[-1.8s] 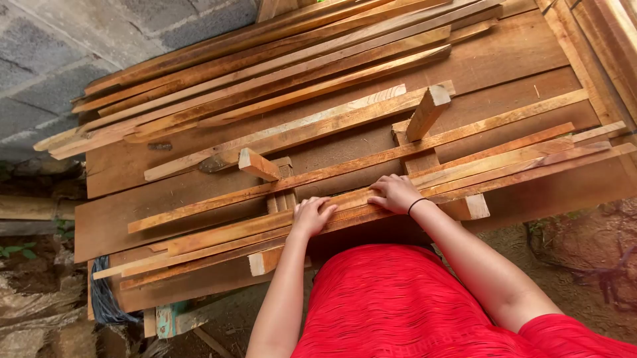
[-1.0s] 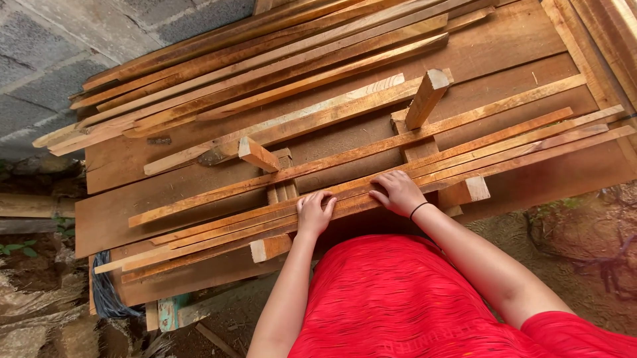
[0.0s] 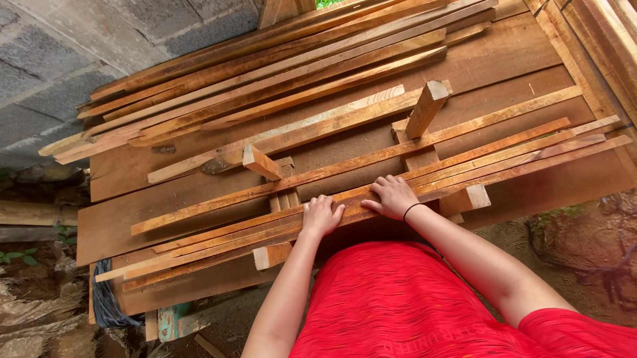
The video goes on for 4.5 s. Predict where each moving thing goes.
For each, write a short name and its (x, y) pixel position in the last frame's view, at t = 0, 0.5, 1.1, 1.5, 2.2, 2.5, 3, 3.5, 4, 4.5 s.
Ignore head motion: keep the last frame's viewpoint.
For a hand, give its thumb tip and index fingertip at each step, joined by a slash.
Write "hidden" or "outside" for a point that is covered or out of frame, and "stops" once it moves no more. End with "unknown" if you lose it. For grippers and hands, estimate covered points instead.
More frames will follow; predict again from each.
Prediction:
left hand: (342, 207)/(334, 205) (343, 207)/(333, 204) (343, 208)/(340, 203) (341, 211)/(336, 206) (338, 207)/(337, 198) (338, 204)/(334, 198) (339, 207)/(334, 196) (339, 209)/(339, 204) (347, 232)/(335, 202) (342, 232)/(331, 204)
right hand: (363, 203)/(375, 193) (354, 205)/(371, 191) (357, 202)/(365, 194) (358, 206)/(367, 196) (363, 199)/(360, 191) (361, 199)/(363, 190) (361, 200)/(363, 186) (363, 209)/(363, 196) (368, 225)/(363, 191) (379, 222)/(372, 188)

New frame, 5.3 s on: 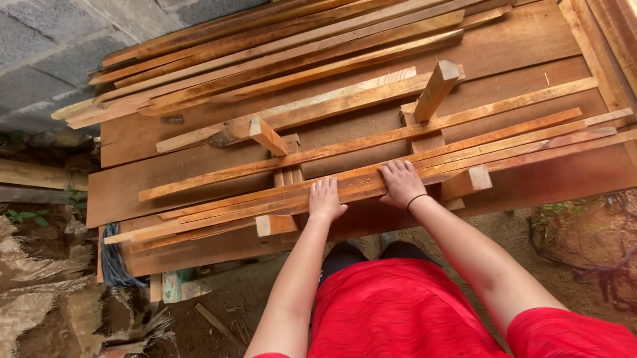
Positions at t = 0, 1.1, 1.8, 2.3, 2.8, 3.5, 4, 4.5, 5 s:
speckled golden wooden strip: (366, 142) (366, 142) (367, 143) (371, 158) (373, 162) (375, 162) (376, 165) (379, 165) (380, 170)
left hand: (343, 208)/(334, 182) (344, 209)/(334, 178) (335, 164)/(321, 148) (340, 166)/(320, 152) (335, 169)/(327, 171) (333, 172)/(328, 169) (335, 172)/(330, 168) (341, 180)/(320, 161) (344, 184)/(329, 176)
right hand: (382, 201)/(381, 168) (386, 201)/(382, 167) (367, 145)/(374, 128) (365, 150)/(378, 149) (367, 152)/(381, 156) (370, 161)/(375, 153) (366, 162)/(376, 158) (367, 172)/(373, 160) (363, 177)/(365, 162)

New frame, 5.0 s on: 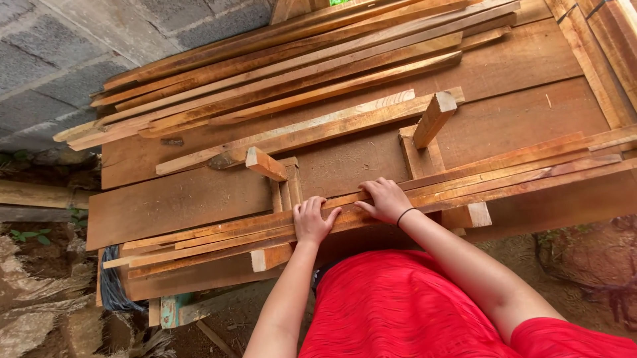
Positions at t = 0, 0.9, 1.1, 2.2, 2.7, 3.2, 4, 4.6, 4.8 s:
speckled golden wooden strip: (376, 195) (375, 198) (375, 196) (359, 200) (358, 204) (357, 190) (348, 167) (353, 167) (353, 168)
short orange wooden strip: (368, 192) (368, 192) (368, 192) (352, 197) (352, 200) (350, 188) hidden hidden hidden
short tapered yellowish wooden strip: (378, 202) (378, 202) (378, 202) (366, 206) (367, 208) (368, 197) (368, 189) stops
long pale wooden strip: (366, 210) (366, 210) (366, 210) (352, 214) (350, 216) (351, 205) (343, 190) stops
wooden strip with pinkish end: (374, 214) (374, 214) (374, 214) (358, 218) (356, 220) (356, 210) hidden hidden hidden
long brown wooden strip: (386, 217) (386, 217) (386, 217) (369, 221) (367, 223) (362, 207) (347, 178) stops
left hand: (340, 210)/(326, 202) (333, 197)/(325, 203) (332, 196)/(326, 202) (309, 247)/(322, 234) (304, 247)/(318, 235) (286, 228)/(310, 222) (295, 177)/(313, 186) (291, 181)/(308, 189) (294, 184)/(310, 192)
right hand: (359, 204)/(361, 188) (364, 204)/(370, 186) (363, 220)/(366, 185) (376, 228)/(362, 188) (379, 229)/(367, 190) (376, 219)/(371, 184) (363, 179)/(361, 177) stops

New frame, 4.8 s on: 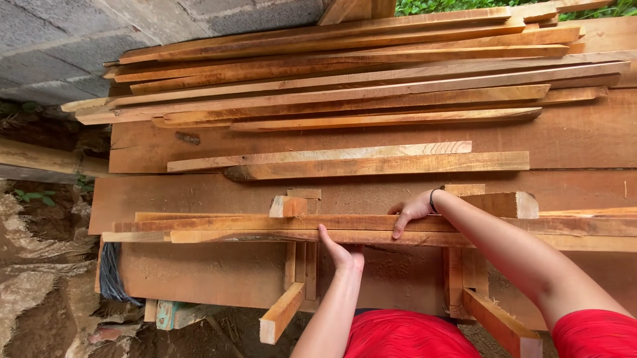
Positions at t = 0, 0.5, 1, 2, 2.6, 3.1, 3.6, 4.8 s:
speckled golden wooden strip: (386, 217) (391, 218) (408, 247) (421, 275) stops
short orange wooden strip: hidden hidden hidden hidden (434, 317) (413, 302) (414, 287) (411, 299)
short tapered yellowish wooden strip: (398, 238) (401, 237) (413, 247) (416, 259) (413, 271) stops
long pale wooden strip: (372, 235) (375, 235) (394, 257) (411, 292) stops
long brown wooden strip: (380, 223) (384, 223) (403, 241) (424, 267) stops
left hand: (318, 227)/(332, 228) (319, 221)/(332, 227) (326, 238)/(337, 244) (347, 253)/(347, 239) (354, 306)/(353, 292) (364, 283)/(351, 282) (360, 278)/(350, 273) (362, 278)/(349, 276)
right hand: (397, 227)/(391, 215) (398, 228)/(391, 214) (397, 232)/(400, 197) (409, 259)/(407, 245) (414, 315)/(417, 304) (401, 289)/(410, 282) (411, 276)/(414, 274) (405, 280)/(416, 282)

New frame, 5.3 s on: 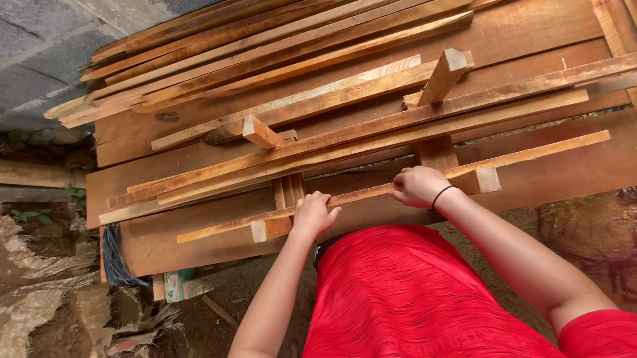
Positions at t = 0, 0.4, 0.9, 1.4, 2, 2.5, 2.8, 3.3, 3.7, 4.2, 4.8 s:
short tapered yellowish wooden strip: (372, 143) (372, 143) (372, 143) (375, 146) (388, 156) (382, 148) (347, 159) (376, 172) (380, 181) stops
left hand: (337, 209)/(328, 199) (342, 205)/(332, 198) (331, 176)/(321, 159) (325, 171)/(320, 157) (322, 175)/(320, 160) (321, 170)/(319, 155) (321, 173)/(320, 155) (326, 194)/(324, 182) (329, 186)/(327, 189) (330, 194)/(325, 188) (329, 185)/(326, 190)
right hand: (393, 192)/(398, 184) (392, 193)/(396, 185) (380, 166)/(381, 146) (380, 156)/(379, 138) (384, 165)/(384, 148) (380, 155)/(379, 139) (385, 165)/(382, 146) (383, 178)/(384, 165) (386, 175)/(391, 176) (379, 180)/(386, 173) (377, 179)/(387, 179)

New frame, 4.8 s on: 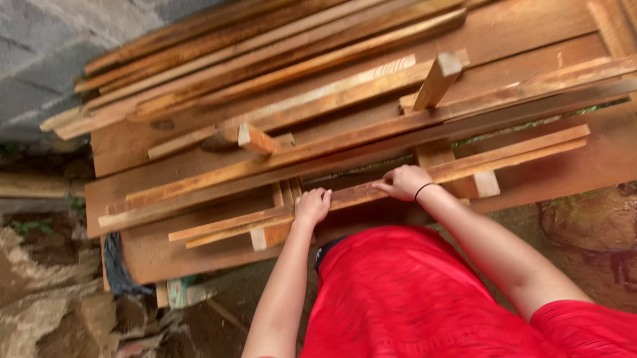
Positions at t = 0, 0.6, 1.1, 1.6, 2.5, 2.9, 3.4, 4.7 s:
long pale wooden strip: (370, 153) (370, 153) (370, 153) (370, 153) (374, 178) (377, 171) (373, 174) (373, 185)
left hand: (328, 194)/(326, 199) (331, 201)/(326, 195) (326, 188)/(320, 186) (327, 196)/(322, 206) (322, 194)/(315, 183) (319, 194)/(316, 186) (322, 192)/(319, 185) (328, 189)/(321, 194)
right hand: (376, 187)/(385, 186) (377, 188)/(385, 182) (377, 182)/(385, 171) (376, 182)/(385, 191) (385, 177)/(389, 163) (386, 172)/(388, 161) (383, 174)/(386, 165) (374, 178)/(387, 181)

